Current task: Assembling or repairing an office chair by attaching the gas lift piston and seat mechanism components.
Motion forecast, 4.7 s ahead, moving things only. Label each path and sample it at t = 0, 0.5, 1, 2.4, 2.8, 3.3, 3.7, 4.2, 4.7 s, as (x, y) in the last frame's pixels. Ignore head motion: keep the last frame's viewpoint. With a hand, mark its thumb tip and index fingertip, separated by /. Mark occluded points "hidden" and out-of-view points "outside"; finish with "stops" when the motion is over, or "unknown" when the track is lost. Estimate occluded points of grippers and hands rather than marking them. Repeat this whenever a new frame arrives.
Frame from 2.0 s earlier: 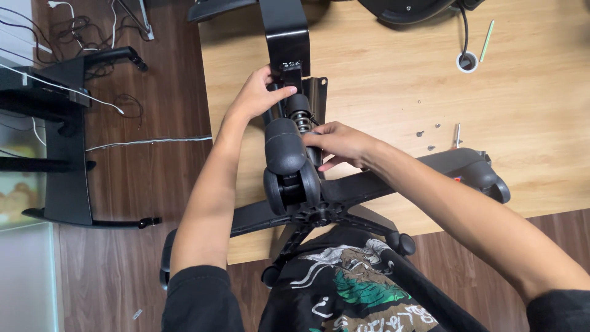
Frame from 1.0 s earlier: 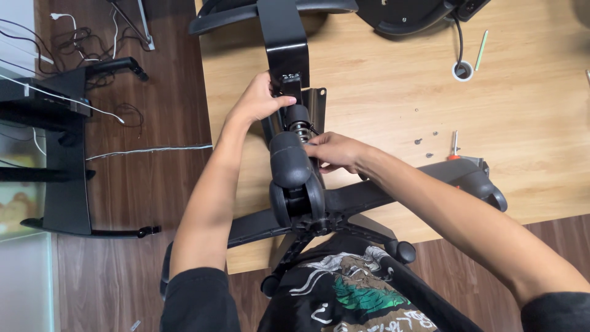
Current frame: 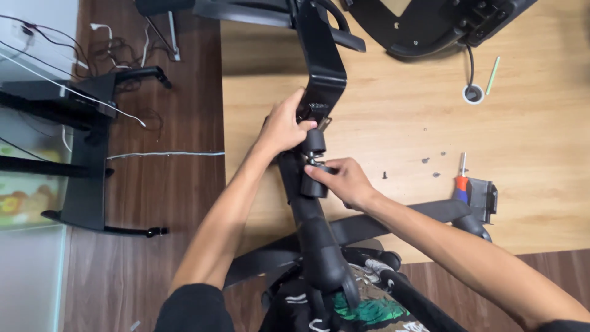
black office chair frame with wheeled base and mesh backrest: (300, 180) (303, 190) (340, 192) (376, 218) (368, 217) (369, 219) (369, 219) (368, 216) (368, 210)
black cylindrical tension knob: (313, 183) (313, 190) (342, 190) (385, 213) (376, 209) (380, 208) (381, 206) (381, 193) (382, 183)
left hand: (313, 123)/(307, 92) (318, 119)/(312, 90) (361, 117)/(351, 89) (408, 202)/(426, 200) (403, 198)/(417, 195) (397, 189)/(412, 192) (393, 188)/(409, 190) (401, 197)/(412, 197) (399, 191)/(415, 194)
right hand: (307, 171)/(314, 186) (307, 180)/(311, 186) (332, 190)/(347, 185) (371, 214)/(393, 212) (361, 214)/(390, 197) (357, 215)/(382, 172) (359, 211)/(383, 163) (357, 196)/(374, 163) (363, 185)/(375, 153)

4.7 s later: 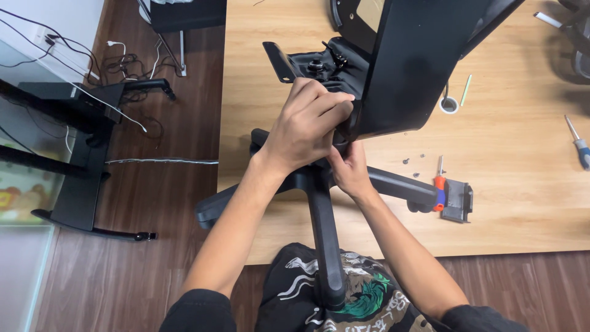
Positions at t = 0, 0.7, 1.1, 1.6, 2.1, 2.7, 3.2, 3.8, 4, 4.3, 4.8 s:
black office chair frame with wheeled base and mesh backrest: (323, 157) (345, 121) (354, 118) (324, 98) (322, 124) (318, 101) (327, 106) (343, 104) (330, 100) (332, 104) (352, 105)
left hand: (335, 117)/(343, 110) (345, 130)/(346, 122) (350, 141)/(353, 133) (355, 148)/(360, 129) (312, 141)/(317, 122) (309, 184)/(318, 163) (354, 170)/(371, 149) (359, 170)/(366, 150) (351, 158)/(356, 140) (367, 164)/(363, 139) (381, 182)/(371, 152)
right hand: (325, 148)/(334, 123) (328, 154)/(328, 144) (329, 159)/(331, 148) (335, 172)/(339, 168) (379, 203)/(388, 201) (362, 188)/(370, 181) (326, 144)/(334, 132) (328, 151)/(338, 131) (324, 144)/(329, 131) (327, 143)/(333, 132) (335, 149)/(335, 146)

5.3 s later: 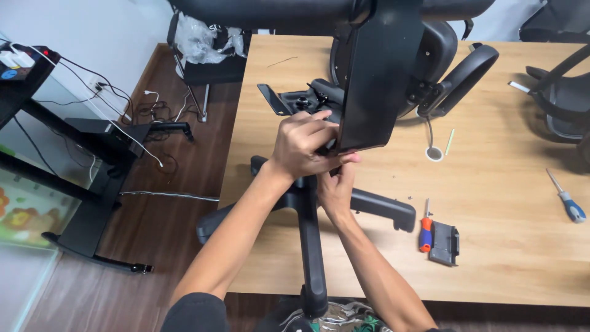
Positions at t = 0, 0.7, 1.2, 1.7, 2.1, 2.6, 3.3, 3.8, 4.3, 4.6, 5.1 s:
black office chair frame with wheeled base and mesh backrest: (327, 124) (325, 161) (314, 160) (304, 169) (305, 176) (299, 183) (290, 179) (289, 171) (287, 174) (283, 170) (283, 176)
black cylindrical tension knob: hidden (351, 161) (349, 154) (336, 155) (336, 159) (327, 160) (303, 159) (300, 159) (299, 156) (295, 149) (290, 157)
left hand: (362, 157)/(336, 137) (367, 120)/(348, 114) (358, 113)/(364, 100) (328, 107)/(335, 97) (326, 99)/(328, 86) (322, 96)/(323, 89) (296, 110)/(297, 106) (293, 121)/(294, 118) (291, 120)/(291, 117) (287, 136)/(288, 134) (281, 144)/(284, 138)
right hand: (322, 159)/(330, 149) (334, 144)/(342, 134) (333, 142)/(345, 128) (319, 143)/(332, 124) (318, 146)/(326, 130) (313, 144)/(315, 139) (294, 149)/(295, 152) (291, 153)/(292, 160) (288, 150)/(289, 158) (286, 146)/(285, 155) (282, 151)/(284, 159)

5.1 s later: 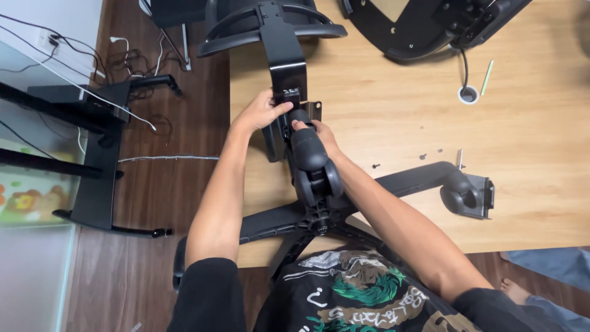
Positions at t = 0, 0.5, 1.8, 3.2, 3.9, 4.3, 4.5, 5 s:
black cylindrical tension knob: (304, 125) hidden (300, 130) (342, 117) (354, 119) (358, 125) stops
left hand: (290, 106)/(291, 97) (292, 106)/(286, 92) (291, 102)/(277, 78) (300, 117)/(281, 79) stops
right hand: (294, 120)/(295, 127) (282, 123)/(280, 135) (287, 114)/(282, 123) (324, 107)/(333, 114) (351, 129)/(356, 118) (363, 124)/(364, 121) (367, 129)/(367, 127) (366, 120)/(360, 123)

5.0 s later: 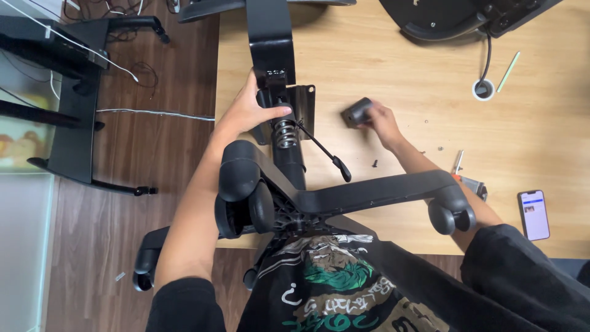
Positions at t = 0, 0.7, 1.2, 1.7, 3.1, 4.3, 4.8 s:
black office chair frame with wheeled base and mesh backrest: (288, 152) (285, 153) (285, 151) (279, 144) (285, 154) stops
black cylindrical tension knob: (357, 113) (365, 133) (360, 170) stops
round metal spring washer: hidden hidden (357, 77) hidden (286, 125) (280, 120) (284, 126)
left hand: (288, 112)/(268, 61) (286, 110)/(266, 61) (289, 106)/(273, 59) (288, 103)/(273, 59) (282, 101)/(275, 94) (272, 110)/(277, 96) (267, 121)/(281, 95)
right hand: (367, 109)/(360, 110) (362, 113)/(358, 111) (355, 78)/(344, 69) (290, 147)/(288, 134) (299, 149)/(285, 145) (288, 141)/(275, 127) (292, 140)/(284, 122)

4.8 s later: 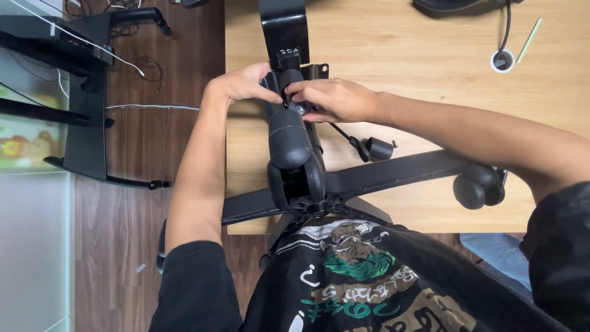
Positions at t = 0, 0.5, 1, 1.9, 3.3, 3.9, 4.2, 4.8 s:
black cylindrical tension knob: (379, 148) (379, 148) (379, 148) (399, 79) (308, 113) (303, 102) (302, 102) hidden
left hand: (278, 103)/(291, 75) (285, 113)/(276, 39) (289, 111)/(267, 42) (292, 110)/(266, 43) (288, 110)/(270, 43) (288, 98)/(287, 52) (287, 79)/(290, 68) (292, 68)/(282, 46)
right hand: (306, 121)/(298, 102) (303, 123)/(295, 102) (309, 126)/(289, 97) (392, 99)/(392, 66) (314, 138)/(292, 111) (304, 124)/(288, 96) (302, 120)/(282, 98) (301, 128)/(282, 110)

